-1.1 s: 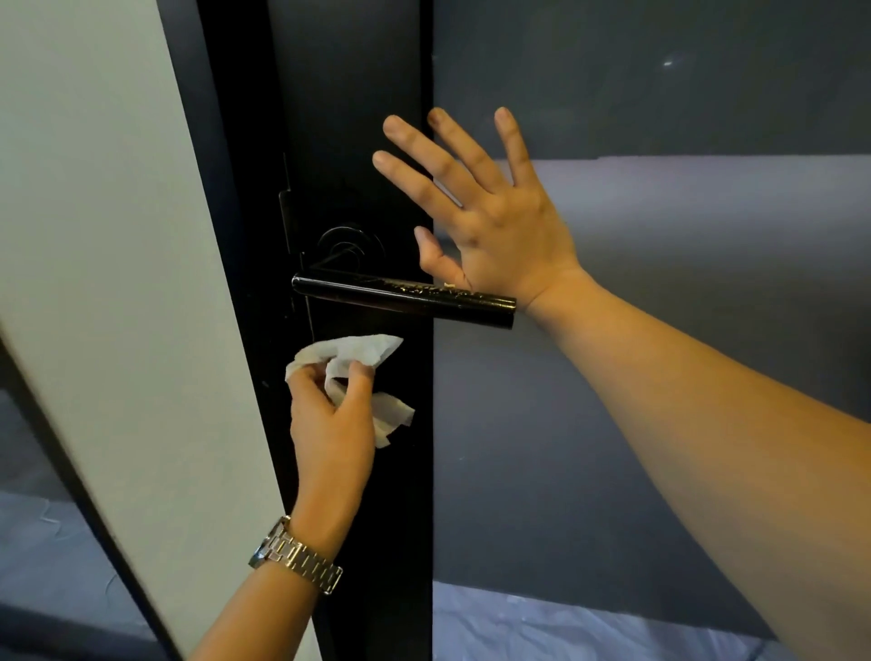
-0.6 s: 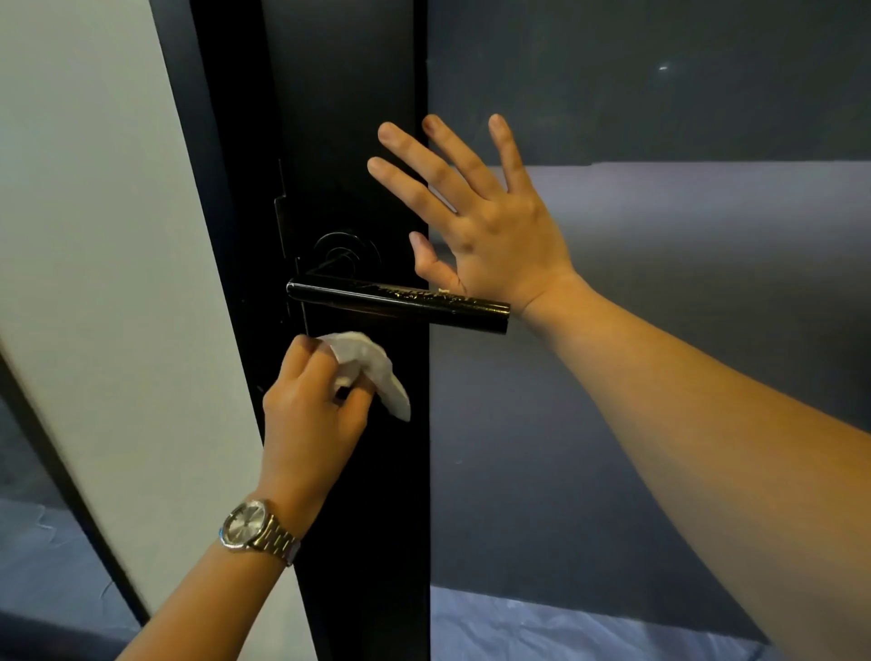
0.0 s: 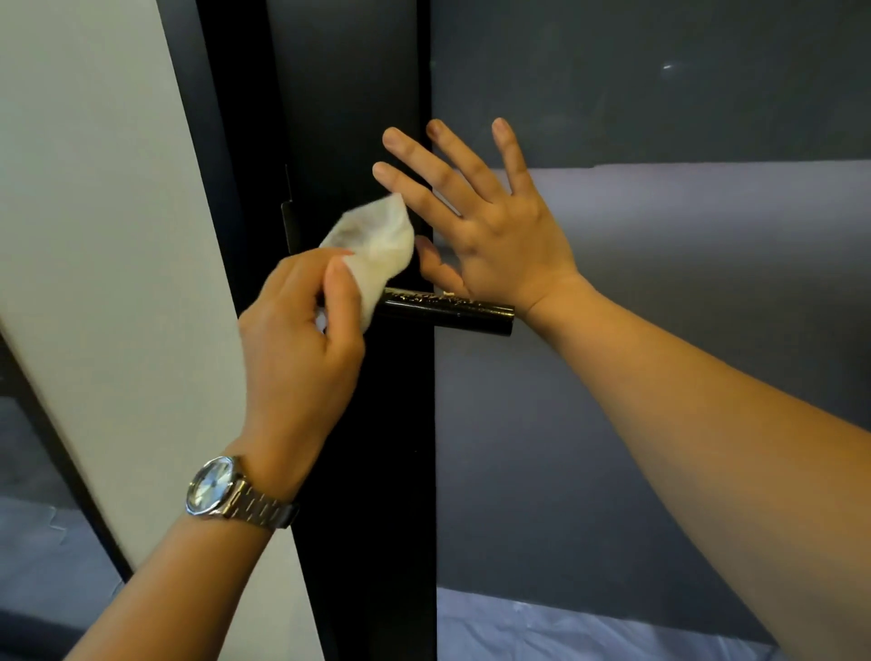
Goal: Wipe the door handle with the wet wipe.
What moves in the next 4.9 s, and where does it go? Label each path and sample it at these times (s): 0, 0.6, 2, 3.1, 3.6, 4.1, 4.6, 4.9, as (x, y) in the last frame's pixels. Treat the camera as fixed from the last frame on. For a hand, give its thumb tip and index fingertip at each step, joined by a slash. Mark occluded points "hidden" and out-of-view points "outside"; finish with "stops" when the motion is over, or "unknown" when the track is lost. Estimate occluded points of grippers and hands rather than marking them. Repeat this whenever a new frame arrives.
white wet wipe: (372, 248) (362, 240) (335, 261) (463, 304) (505, 323) (454, 303) (350, 345) (331, 310)
left hand: (340, 257)/(362, 255) (351, 209)/(337, 212) (351, 258)/(347, 256) (456, 296)/(463, 277) (505, 319)/(499, 301) (452, 294)/(476, 267) (373, 207)/(385, 102) (355, 195)/(381, 90)
right hand: (416, 225)/(390, 153) (416, 224)/(388, 155) (417, 225)/(389, 153) (418, 211)/(391, 152) (424, 219)/(389, 153) (486, 152)/(443, 139) (366, 300)/(387, 310) (375, 284)/(373, 308)

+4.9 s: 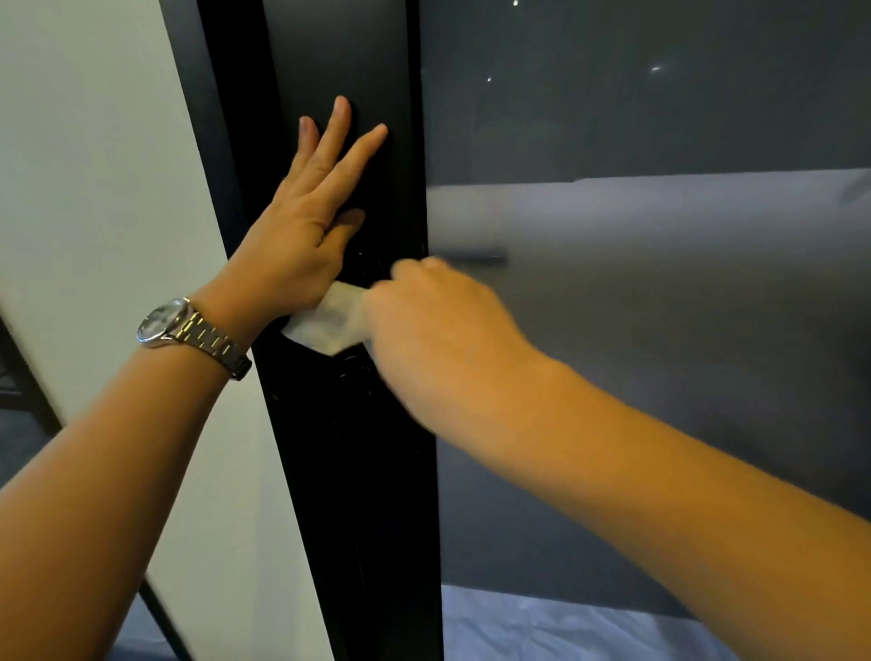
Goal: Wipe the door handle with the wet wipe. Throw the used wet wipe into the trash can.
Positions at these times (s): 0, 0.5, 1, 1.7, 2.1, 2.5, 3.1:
white wet wipe: (336, 320) (328, 315) (463, 370) (570, 386) (679, 456) (767, 622) outside
left hand: (355, 212)/(377, 117) (334, 217)/(371, 118) (337, 212)/(370, 114) (521, 218)/(510, 195) (654, 396)/(661, 363) (741, 548)/(748, 529) outside
right hand: (376, 295)/(374, 317) (364, 305)/(367, 293) (457, 294)/(479, 329) (565, 348)/(556, 347) (668, 400)/(669, 396) (756, 579)/(769, 578) outside

